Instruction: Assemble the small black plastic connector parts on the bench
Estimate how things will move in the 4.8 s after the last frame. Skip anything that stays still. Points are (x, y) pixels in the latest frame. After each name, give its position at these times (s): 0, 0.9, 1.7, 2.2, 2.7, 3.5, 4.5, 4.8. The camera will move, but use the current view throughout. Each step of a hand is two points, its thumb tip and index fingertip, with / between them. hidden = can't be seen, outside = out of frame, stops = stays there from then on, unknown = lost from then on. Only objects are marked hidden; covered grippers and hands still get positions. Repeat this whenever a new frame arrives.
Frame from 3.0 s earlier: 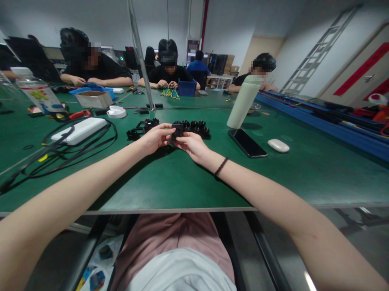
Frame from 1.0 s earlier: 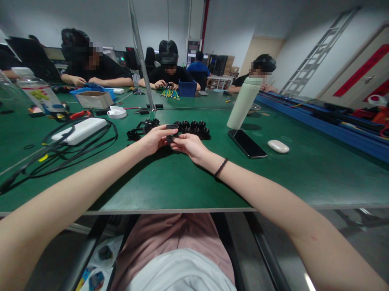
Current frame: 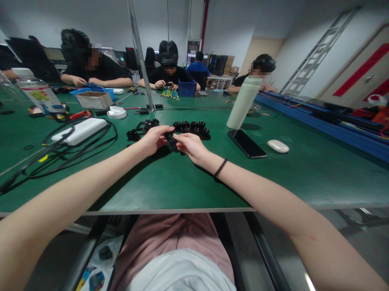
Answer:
black plastic connector housing: (171, 137) (176, 132) (178, 131) (180, 130) (178, 130) (176, 132) (173, 133) (173, 133)
left hand: (175, 129)/(170, 130) (175, 130)/(175, 127) (175, 132)/(177, 125) (176, 129)/(175, 128) (174, 120)/(174, 129) (171, 130)/(173, 130) (172, 124)/(171, 130) (172, 124)/(171, 130)
right hand: (173, 136)/(178, 137) (174, 137)/(177, 137) (174, 139)/(180, 135) (175, 138)/(183, 134) (177, 137)/(184, 133) (181, 137)/(184, 132) (178, 135)/(180, 133) (178, 135)/(180, 134)

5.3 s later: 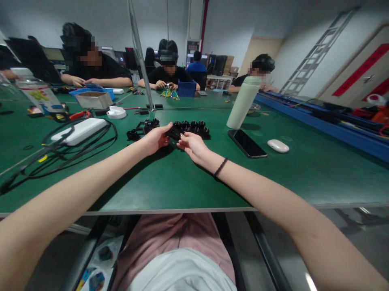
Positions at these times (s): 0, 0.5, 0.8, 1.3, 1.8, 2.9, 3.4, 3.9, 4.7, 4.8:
left hand: (173, 124)/(172, 131) (172, 125)/(172, 131) (171, 125)/(170, 129) (169, 126)/(170, 131) (170, 119)/(166, 123) (157, 140)/(155, 133) (156, 142)/(153, 137) (159, 143)/(154, 136) (156, 139)/(156, 132) (156, 138)/(157, 132)
right hand: (179, 136)/(181, 135) (179, 135)/(181, 134) (178, 133)/(178, 134) (175, 132)/(175, 137) (179, 135)/(177, 136) (178, 136)/(177, 136) (178, 136)/(178, 137) (179, 136)/(179, 137) (172, 142)/(177, 131) (170, 141)/(177, 133)

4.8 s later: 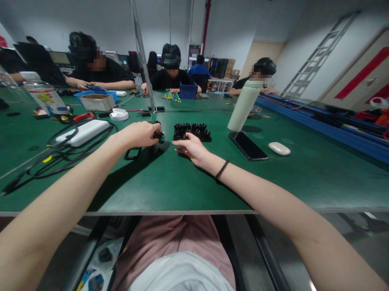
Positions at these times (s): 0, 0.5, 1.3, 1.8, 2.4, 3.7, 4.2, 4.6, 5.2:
small black plastic connector insert: (158, 135) (159, 135) (161, 136) (160, 138) (163, 141) (162, 141) (164, 142) (164, 142) (166, 132)
left hand: (157, 140)/(158, 133) (158, 140)/(160, 133) (165, 141)/(162, 136) (162, 140)/(163, 136) (156, 143)/(167, 136) (160, 145)/(162, 139) (166, 147)/(168, 139) (165, 145)/(166, 140) (165, 137)/(168, 129)

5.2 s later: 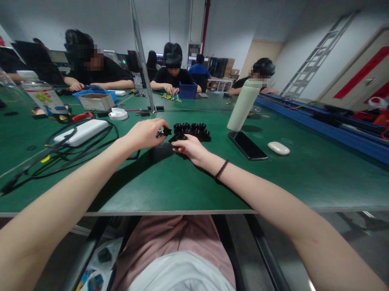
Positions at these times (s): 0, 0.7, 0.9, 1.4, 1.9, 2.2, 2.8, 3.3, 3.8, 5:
small black plastic connector insert: (166, 132) (176, 130) (177, 134) (177, 134) (176, 131) (174, 130) (174, 130) (172, 124) (173, 127) (174, 129)
left hand: (165, 137)/(167, 128) (175, 137)/(179, 127) (176, 141)/(181, 133) (175, 140)/(179, 131) (175, 137)/(174, 129) (176, 135)/(173, 127) (176, 136)/(175, 129) (175, 130)/(173, 122) (175, 132)/(173, 127) (175, 132)/(179, 127)
right hand: (171, 144)/(176, 141) (172, 144)/(175, 140) (171, 146)/(175, 140) (173, 145)/(174, 139) (175, 140)/(178, 130) (174, 139)/(175, 133) (173, 141)/(172, 136) stops

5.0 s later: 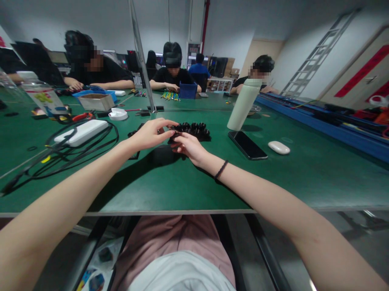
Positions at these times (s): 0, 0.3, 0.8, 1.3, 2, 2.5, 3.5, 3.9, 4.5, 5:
left hand: (174, 132)/(178, 126) (173, 130)/(178, 125) (174, 132)/(179, 127) (173, 133)/(179, 127) (175, 134)/(178, 128) (173, 131)/(178, 129) (174, 130)/(173, 131) (174, 129)/(172, 133) (171, 127)/(169, 134) (173, 133)/(172, 130)

